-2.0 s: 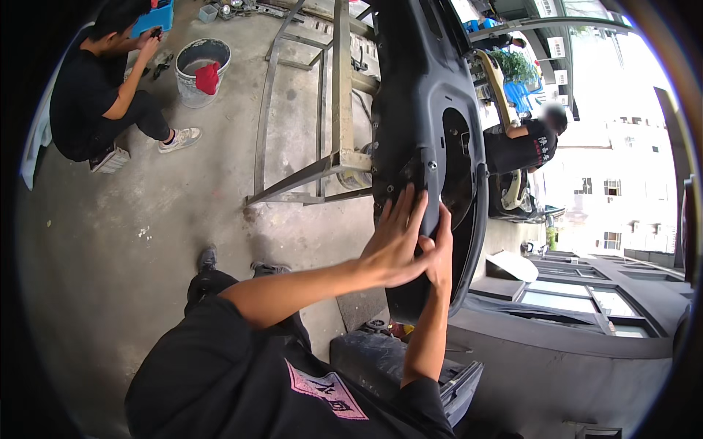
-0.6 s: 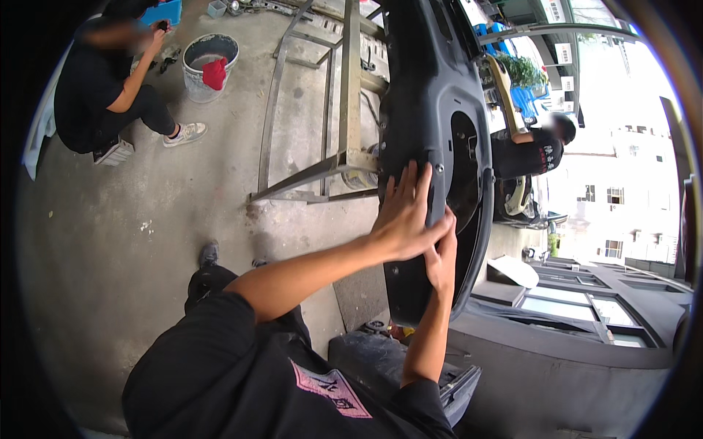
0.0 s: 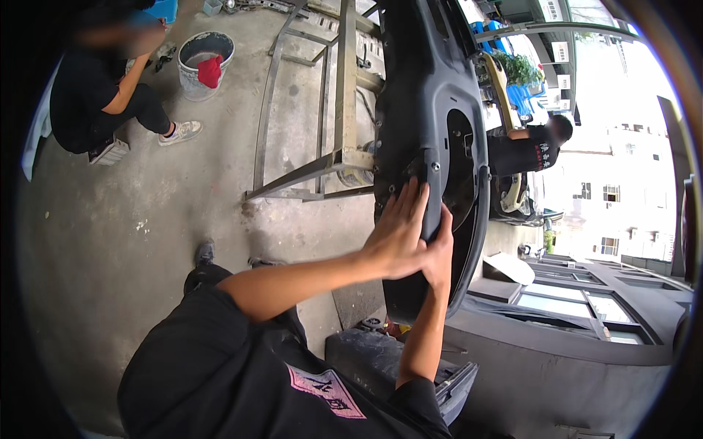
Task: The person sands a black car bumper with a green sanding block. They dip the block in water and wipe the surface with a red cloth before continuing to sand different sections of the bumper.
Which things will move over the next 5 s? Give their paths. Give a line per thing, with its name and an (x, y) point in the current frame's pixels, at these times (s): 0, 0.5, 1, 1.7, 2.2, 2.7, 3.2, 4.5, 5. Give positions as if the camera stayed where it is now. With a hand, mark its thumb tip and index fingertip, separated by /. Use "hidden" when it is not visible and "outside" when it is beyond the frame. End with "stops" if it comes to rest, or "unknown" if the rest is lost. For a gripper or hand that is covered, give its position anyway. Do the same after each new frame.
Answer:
black sandpaper sheet with yellow-brown backing: hidden hidden (410, 181) (424, 157) (426, 160) (426, 157) (420, 166) hidden hidden
left hand: (443, 251)/(419, 190) (441, 234)/(414, 188) (442, 231)/(430, 182) (449, 212)/(435, 154) (441, 216)/(427, 153) (441, 204)/(430, 152) (436, 221)/(434, 161) (438, 252)/(421, 192) (432, 247)/(417, 186)

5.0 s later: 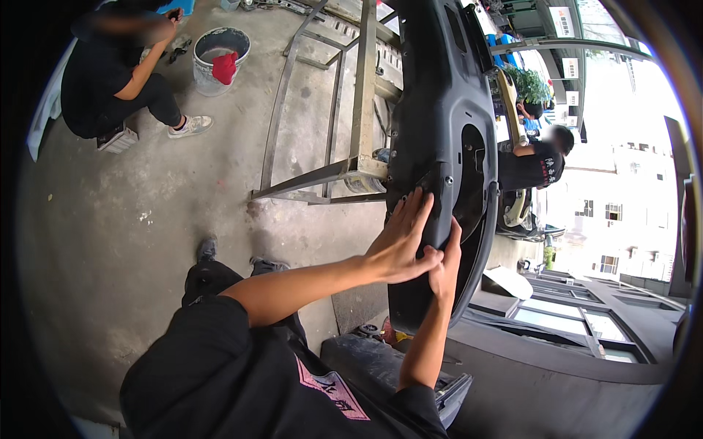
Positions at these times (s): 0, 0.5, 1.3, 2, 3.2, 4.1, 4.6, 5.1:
left hand: (438, 255)/(426, 194) (444, 249)/(428, 191) (442, 214)/(421, 166) (437, 258)/(427, 200) (424, 261)/(432, 202) (450, 240)/(425, 184) (449, 233)/(424, 180) (444, 211)/(417, 163)

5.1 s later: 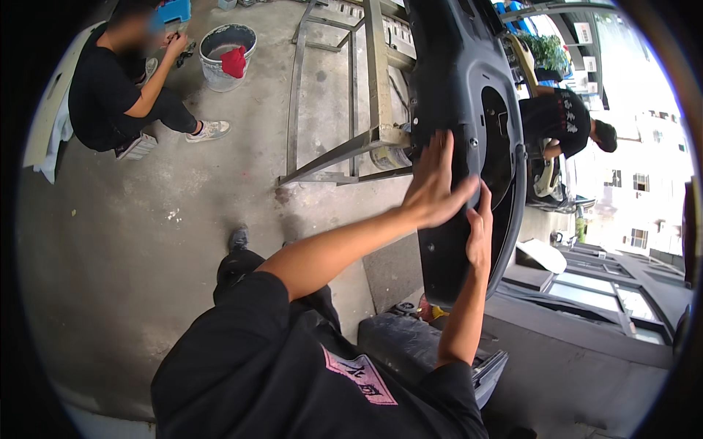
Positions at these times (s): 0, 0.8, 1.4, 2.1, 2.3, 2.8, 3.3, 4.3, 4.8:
black sandpaper sheet with yellow-brown backing: hidden (398, 188) (322, 208) (283, 157) (273, 127) (260, 71) (262, 67) (234, 37) (243, 38)
left hand: (474, 178)/(443, 131) (389, 184)/(392, 164) (321, 225)/(301, 223) (267, 155)/(254, 154) (270, 127)/(258, 128) (262, 60)/(243, 65) (226, 59)/(220, 66) (226, 36)/(230, 39) (242, 38)/(237, 41)
right hand: (470, 210)/(477, 177) (404, 195)/(401, 193) (318, 213)/(301, 213) (286, 162)/(293, 162) (264, 133)/(297, 114) (275, 67)/(268, 68) (271, 66)/(269, 68) (238, 40)/(235, 35) (246, 37)/(233, 43)

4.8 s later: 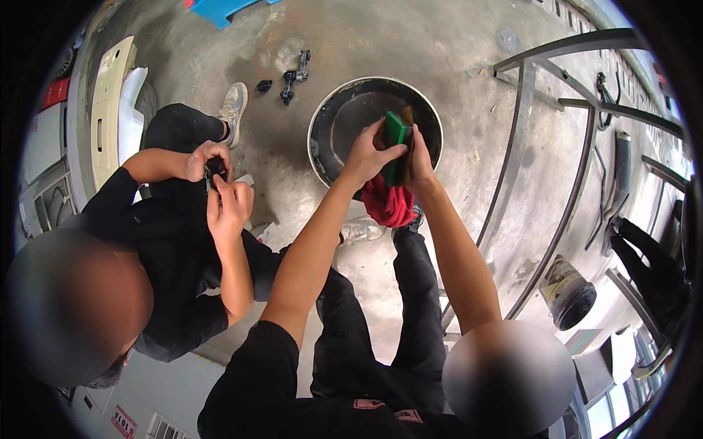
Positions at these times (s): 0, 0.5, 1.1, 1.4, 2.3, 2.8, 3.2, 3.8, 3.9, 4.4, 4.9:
black sandpaper sheet with yellow-brown backing: (408, 123) (390, 136) (389, 129) (412, 137) (492, 172) (453, 360) (389, 433) outside outside hidden hidden
green sanding block: (394, 146) (382, 147) (383, 128) (413, 135) (514, 171) (475, 364) (403, 436) outside outside outside outside
left hand: (405, 144)/(392, 120) (380, 130)/(387, 118) (340, 172)/(357, 165) (311, 239)/(330, 228) (328, 264)/(347, 254) (343, 361)/(351, 350) outside/(413, 429) outside outside outside outside
right hand: (416, 123)/(385, 126) (391, 132)/(390, 110) (381, 144)/(403, 100) (393, 149)/(385, 126) (491, 166)/(539, 165) (460, 363)/(499, 368) (388, 438)/(418, 430) outside outside outside outside

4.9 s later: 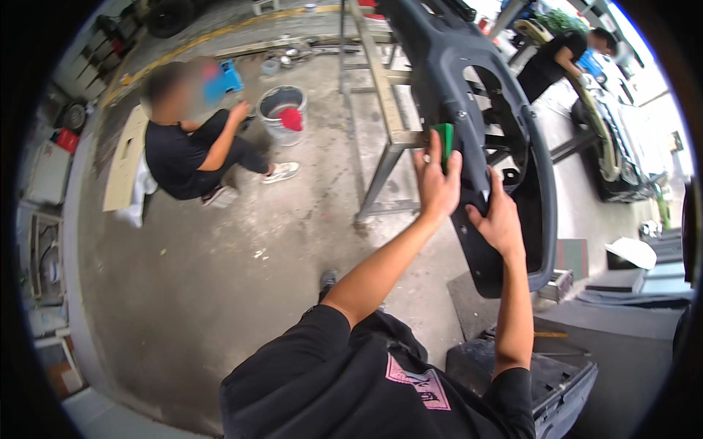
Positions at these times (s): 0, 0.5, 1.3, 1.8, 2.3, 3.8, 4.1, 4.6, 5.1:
green sanding block: (442, 146) (453, 164) (455, 149) (458, 159) (465, 168) (453, 171) (453, 170) (457, 173) (455, 166)
left hand: (459, 162)/(433, 139) (464, 179)/(440, 147) (471, 174)/(447, 138) (471, 177)/(448, 139) (478, 182)/(451, 145) (467, 176)/(443, 140) (469, 179)/(444, 141) (471, 175)/(445, 140) (468, 173)/(443, 138)

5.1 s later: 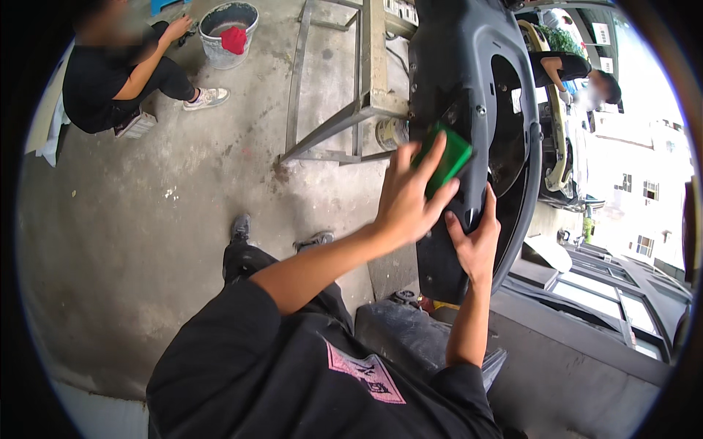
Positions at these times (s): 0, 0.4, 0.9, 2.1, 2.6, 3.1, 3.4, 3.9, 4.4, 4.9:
black sandpaper sheet with yellow-brown backing: (461, 171) (458, 171) (455, 170) (481, 124) hidden hidden hidden hidden (464, 136) (461, 121)
green sanding block: (443, 158) (447, 125) (433, 166) (458, 120) (462, 123) (460, 135) (462, 113) (448, 146) (441, 128) (435, 117)
left hand: (455, 171)/(440, 120) (456, 161)/(439, 111) (447, 174)/(435, 123) (472, 167)/(453, 112) (469, 169)/(456, 113) (467, 169)/(460, 113) (468, 157)/(457, 103) (457, 163)/(456, 110) (452, 150)/(438, 100) (449, 133)/(435, 87)

